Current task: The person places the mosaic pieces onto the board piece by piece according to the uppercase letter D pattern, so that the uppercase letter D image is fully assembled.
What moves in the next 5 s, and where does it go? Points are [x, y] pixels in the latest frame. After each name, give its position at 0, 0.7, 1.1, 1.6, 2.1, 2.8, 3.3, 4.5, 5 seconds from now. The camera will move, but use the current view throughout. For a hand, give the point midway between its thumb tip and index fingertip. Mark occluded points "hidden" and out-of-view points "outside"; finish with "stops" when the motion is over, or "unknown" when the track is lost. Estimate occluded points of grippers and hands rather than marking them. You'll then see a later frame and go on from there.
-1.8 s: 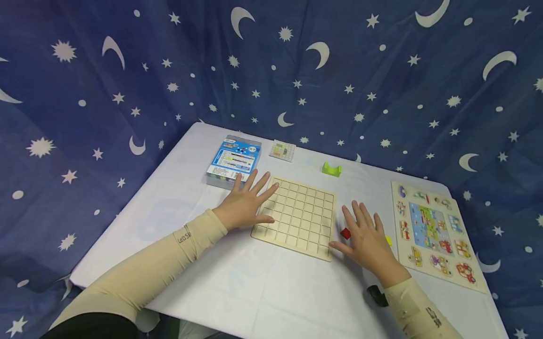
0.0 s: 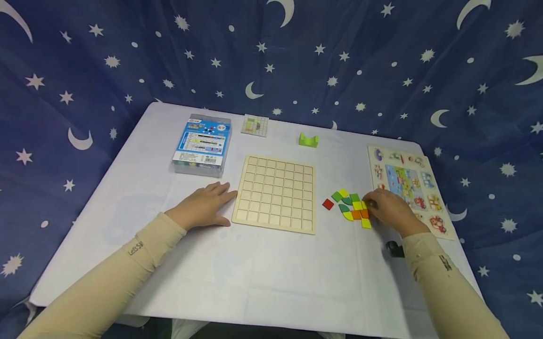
light green square tile: [355, 198] [352, 196] [333, 186] [265, 172] [259, 170] stops
right hand: [364, 205] [350, 197] [333, 186] [265, 173] [258, 172] [320, 172] [354, 202] [364, 216] [361, 214]

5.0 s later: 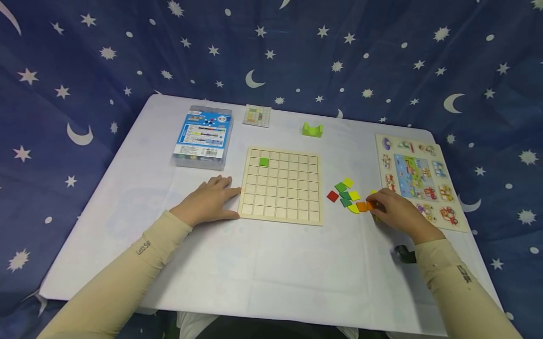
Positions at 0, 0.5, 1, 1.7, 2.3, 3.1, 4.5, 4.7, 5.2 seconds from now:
light green square tile: [341, 187] [341, 187] [337, 188] [320, 177] [275, 165] stops
yellow square tile: [348, 183] [348, 183] hidden hidden hidden hidden [344, 182] [342, 180] [292, 165]
right hand: [368, 207] [352, 195] [337, 189] [321, 178] [274, 167] [289, 158] [345, 184] [342, 182] [294, 167]

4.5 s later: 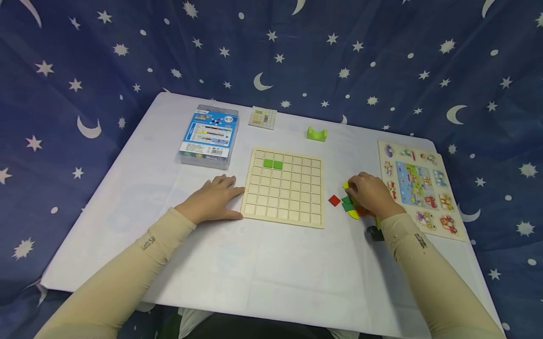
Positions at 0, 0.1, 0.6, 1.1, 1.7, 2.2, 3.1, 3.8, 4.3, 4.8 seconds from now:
yellow square tile: [346, 186] [344, 184] [296, 167] [285, 166] stops
yellow square tile: [376, 201] [376, 201] [376, 201] [376, 201] hidden hidden [375, 199] [375, 199] [330, 179] [272, 171]
right hand: [346, 188] [343, 186] [298, 169] [285, 168] [309, 166] [369, 192] [373, 201] [373, 201] [330, 180] [273, 171]

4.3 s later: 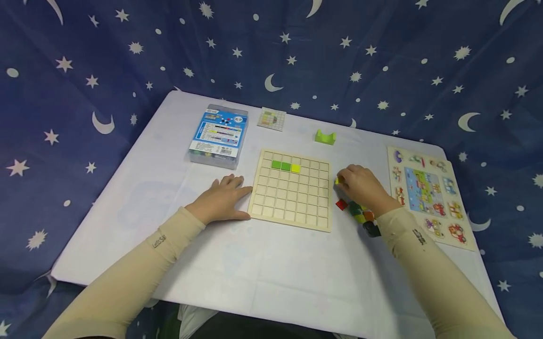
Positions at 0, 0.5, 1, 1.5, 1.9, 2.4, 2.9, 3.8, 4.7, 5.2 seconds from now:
yellow square tile: [338, 182] [281, 173] [274, 172] stops
yellow square tile: [389, 228] [389, 228] [389, 228] [389, 228] [389, 228] [387, 226] [385, 228] [338, 205] [272, 181] [274, 181]
right hand: [337, 183] [281, 172] [272, 173] [299, 174] [365, 200] [383, 226] [386, 231] [339, 208] [275, 182] [305, 185]

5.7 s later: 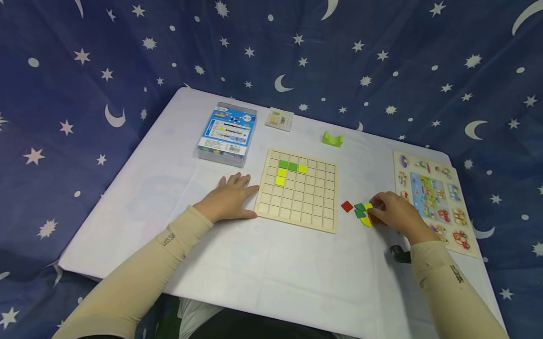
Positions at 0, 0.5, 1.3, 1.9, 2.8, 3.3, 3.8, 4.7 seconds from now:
yellow square tile: [368, 206] [367, 204] [296, 193] [276, 190] stops
orange square tile: [373, 219] [373, 219] [373, 219] [373, 219] [374, 218] [374, 218] [374, 217] [279, 201]
right hand: [367, 207] [365, 205] [298, 193] [277, 191] [364, 211] [371, 220] [372, 219] [279, 201]

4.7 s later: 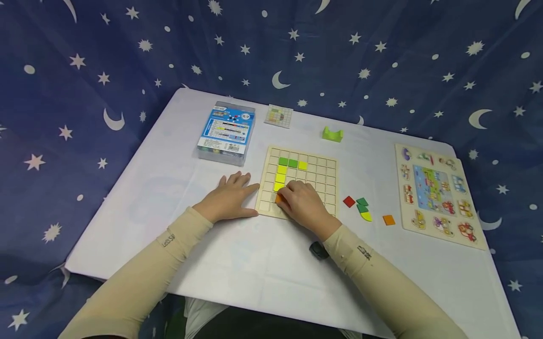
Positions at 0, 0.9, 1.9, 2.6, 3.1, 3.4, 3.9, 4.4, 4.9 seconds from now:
orange square tile: [389, 219] [389, 219] hidden [387, 217] [333, 201] [298, 203] [287, 200] stops
right hand: [278, 199] [284, 197] [370, 203] [384, 216] [331, 202] [297, 202] [285, 200] [296, 197] [351, 198]

